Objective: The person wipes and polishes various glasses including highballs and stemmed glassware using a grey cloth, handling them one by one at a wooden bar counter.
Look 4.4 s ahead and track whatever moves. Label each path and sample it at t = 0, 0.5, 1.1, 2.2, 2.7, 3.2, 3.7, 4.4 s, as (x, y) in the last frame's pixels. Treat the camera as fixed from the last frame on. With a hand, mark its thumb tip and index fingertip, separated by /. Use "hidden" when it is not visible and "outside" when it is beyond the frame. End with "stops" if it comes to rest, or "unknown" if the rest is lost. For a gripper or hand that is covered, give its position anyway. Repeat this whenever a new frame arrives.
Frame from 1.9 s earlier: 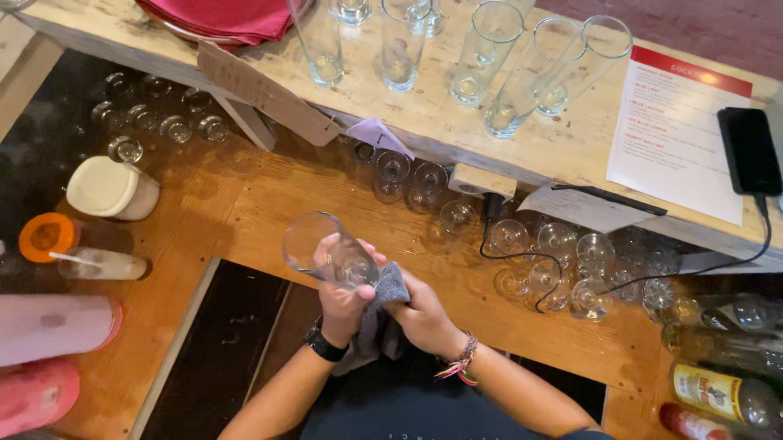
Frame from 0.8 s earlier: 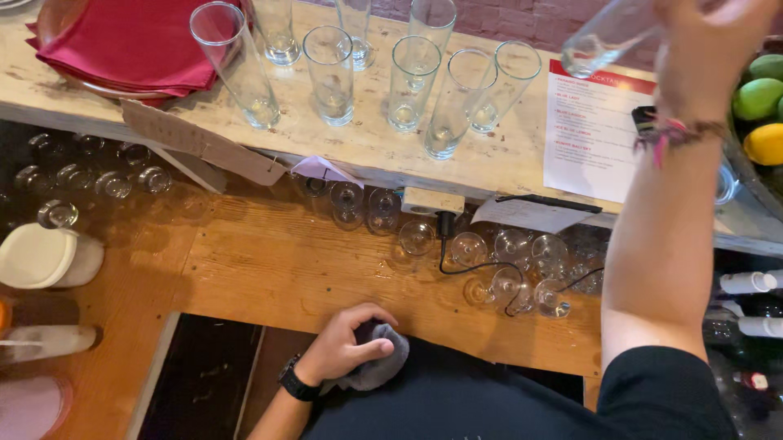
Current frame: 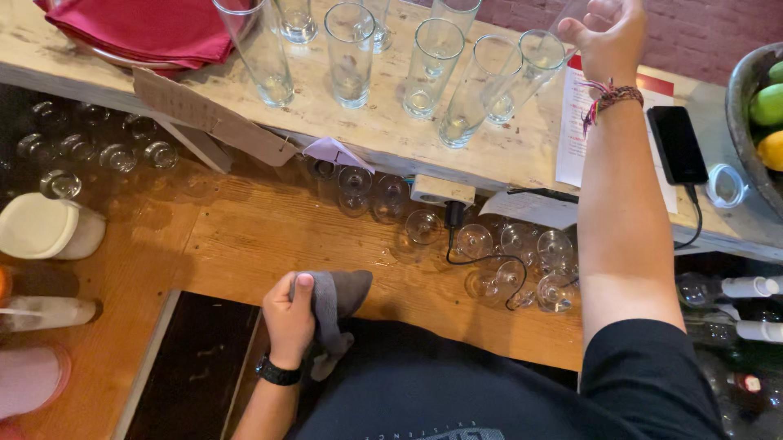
grey cloth: (336, 308) (308, 269) (388, 303) (403, 314) (393, 284) (368, 298) (368, 308) (374, 315)
tall footed pilsner glass: (563, 37) (579, 34) stops
footed pilsner glass: (323, 174) (323, 174) (323, 174) (324, 191) (324, 288) (310, 279) (300, 290) (323, 295)
left hand: (307, 274)/(311, 289) (324, 287)/(323, 286) (339, 256)/(331, 254) (337, 199)/(324, 184) (346, 294)/(337, 269) (286, 271)/(319, 256) (252, 265)/(301, 250) (261, 281)/(302, 257)

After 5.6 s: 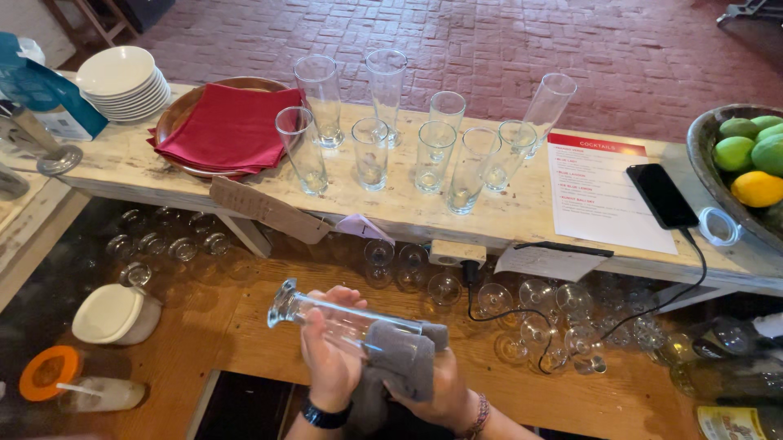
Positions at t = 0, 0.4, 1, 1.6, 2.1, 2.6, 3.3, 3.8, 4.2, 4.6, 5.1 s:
grey cloth: (401, 361) (388, 375) (392, 370) (392, 361) (396, 351) (379, 370) (375, 368) (380, 364) (390, 350) (390, 398) (398, 405)
footed pilsner glass: (345, 325) (339, 343) (343, 341) (342, 335) (340, 333) (339, 339) (334, 342) (334, 345) (350, 324) (345, 334) (337, 342)
left hand: (306, 312)/(322, 297) (303, 335)/(304, 322) (304, 322)/(305, 317) (314, 308)/(312, 299) (312, 298)/(317, 295) (318, 313)/(320, 305) (305, 324)/(311, 312) (311, 327)/(313, 315) (318, 309)/(328, 296) (326, 322)/(318, 304) (313, 335)/(310, 312)
right hand: (384, 377)/(380, 354) (394, 396)/(382, 354) (394, 397)/(377, 359) (386, 396)/(368, 362) (382, 383)/(363, 351) (393, 422)/(376, 385) (378, 416)/(357, 357) (372, 401)/(363, 362) (379, 379)/(366, 352) (400, 374)/(374, 345) (416, 367)/(389, 355)

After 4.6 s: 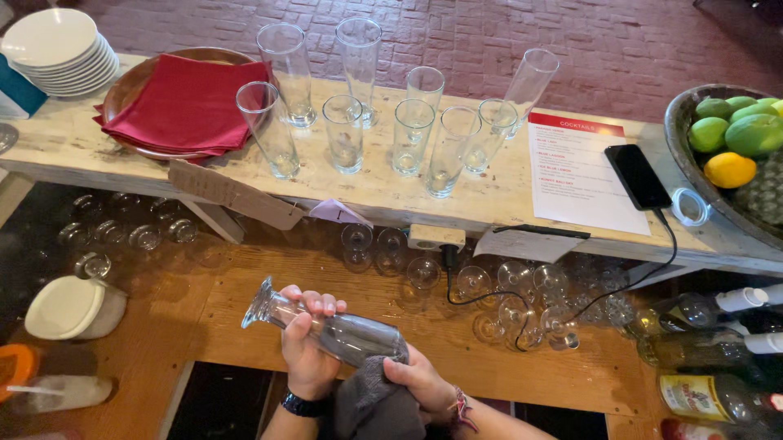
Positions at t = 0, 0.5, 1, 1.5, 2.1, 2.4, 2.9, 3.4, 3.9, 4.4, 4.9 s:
grey cloth: (373, 391) (381, 395) (388, 341) (412, 354) (378, 351) (364, 359) (394, 359) (409, 351) (407, 352) (426, 322) (384, 349)
footed pilsner glass: (325, 328) (317, 337) (313, 349) (300, 342) (328, 349) (299, 336) (358, 354) (371, 358) (374, 341) (376, 347) hidden
left hand: (305, 316)/(297, 297) (292, 331)/(288, 306) (292, 325)/(297, 304) (273, 318)/(284, 301) (328, 371)/(346, 302) (278, 348)/(313, 305) (334, 379)/(377, 313) (367, 393)/(386, 317) (384, 374)/(392, 314) (382, 364)/(376, 332) (398, 372)/(399, 346)
right hand: (383, 367)/(356, 337) (400, 357)/(372, 345) (371, 396)/(368, 358) (409, 382)/(396, 349) (366, 404)/(359, 340) (394, 405)/(363, 379) (367, 404)/(366, 340) (389, 362)/(382, 343) (378, 367)/(368, 344) (403, 370)/(392, 339) (388, 369)/(381, 360)

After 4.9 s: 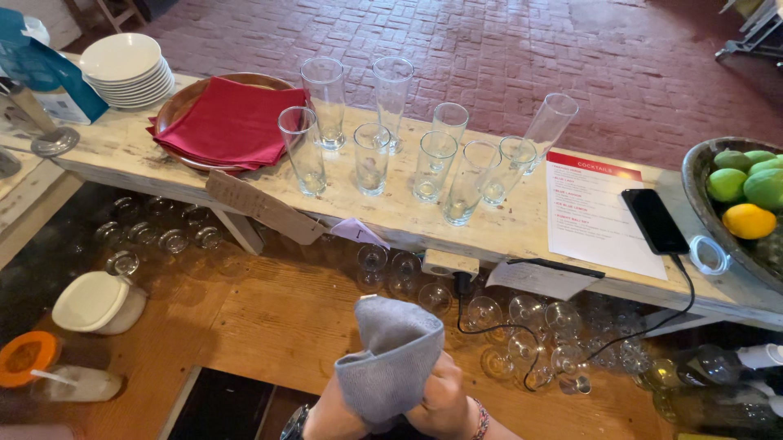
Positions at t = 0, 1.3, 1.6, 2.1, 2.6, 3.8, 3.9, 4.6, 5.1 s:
grey cloth: (391, 361) (405, 365) (426, 363) (378, 359) (416, 343) (331, 337) (334, 345) (356, 390) (366, 391)
footed pilsner glass: hidden hidden (394, 419) (372, 414) (352, 410) (313, 354) (314, 351) (310, 272) (338, 260)
left hand: (403, 386)/(405, 360) (393, 428)/(374, 399) (386, 439)/(386, 404) (373, 369)/(378, 318) (380, 360)/(383, 341) (238, 354)/(285, 326) (241, 355)/(286, 324) (316, 281)/(310, 265) (346, 267)/(339, 250)
right hand: (393, 382)/(387, 371) (412, 377)/(392, 365) (413, 362)/(402, 351) (375, 382)/(370, 361) (396, 334)/(403, 312) (349, 422)/(361, 337) (346, 414)/(363, 334) (374, 403)/(364, 369) (386, 406)/(379, 372)

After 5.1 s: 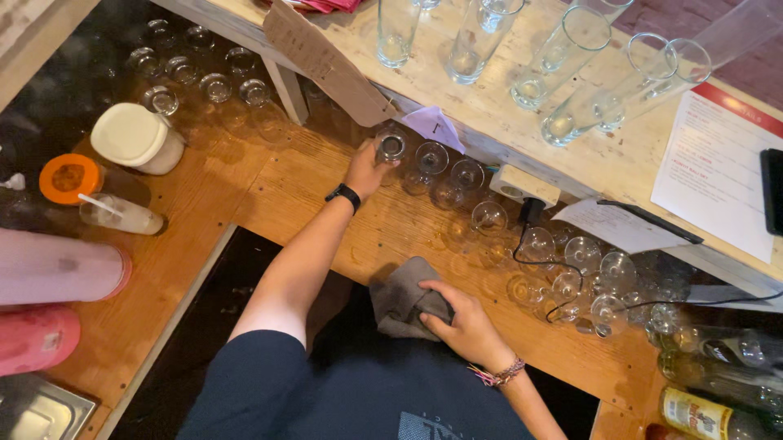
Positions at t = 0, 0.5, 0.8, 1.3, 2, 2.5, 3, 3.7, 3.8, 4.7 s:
grey cloth: (406, 301) (407, 296) (407, 293) (405, 294) (429, 289) (442, 298) (433, 301) (411, 297) (410, 298) (414, 289)
footed pilsner glass: (389, 152) (399, 144) stops
tall highball glass: (602, 93) (602, 93) (602, 93) (602, 93) (602, 93) (602, 83) (601, 122) (327, 199) (319, 193) (344, 138)
left hand: (396, 162)/(391, 141) (405, 155)/(400, 141) (407, 152)/(400, 140) (410, 155)/(399, 143) (525, 167)/(506, 138) (582, 143)/(557, 94) (564, 170)/(556, 122) (314, 226)/(296, 199) (317, 210)/(294, 188) (356, 150)/(334, 123)
right hand: (423, 319)/(423, 285) (422, 314)/(424, 282) (422, 311)/(423, 279) (421, 313)/(421, 280) (438, 310)/(439, 276) (453, 321)/(454, 287) (446, 324)/(446, 288) (425, 316)/(419, 282) (425, 317)/(418, 283) (429, 311)/(427, 279)

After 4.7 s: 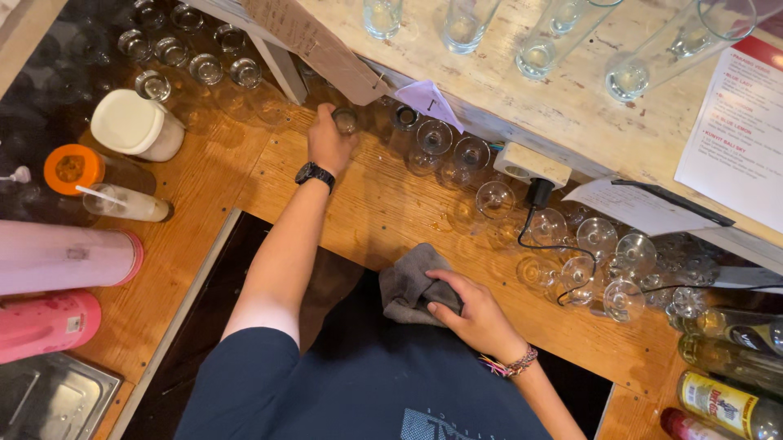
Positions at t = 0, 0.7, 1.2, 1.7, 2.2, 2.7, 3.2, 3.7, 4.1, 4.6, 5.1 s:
grey cloth: (416, 286) (417, 287) (415, 286) (396, 233) (346, 192) (361, 198) (210, 257) (424, 277) (453, 287) (444, 287) (419, 288)
clear highball glass: (469, 23) (469, 23) (469, 23) (469, 23) (469, 23) (469, 23) (469, 23) (469, 23) (469, 23) (487, 50) (352, 213)
left hand: (357, 135)/(333, 107) (364, 127)/(341, 101) (364, 135)/(331, 107) (387, 234)/(382, 202) (378, 160)/(378, 146) (376, 179)/(377, 174) (220, 251)/(189, 245) (442, 274)/(443, 250) (505, 49)/(452, 2) (501, 69)/(463, 42) (350, 233)/(334, 192)
right hand: (431, 309)/(430, 275) (430, 308)/(430, 274) (431, 305)/(430, 272) (429, 268)/(441, 226) (428, 310)/(420, 289) (423, 312)/(413, 295) (414, 311)/(403, 296) (430, 277)/(433, 244) (464, 296)/(472, 272) (458, 299)/(466, 273) (433, 295)/(438, 269)

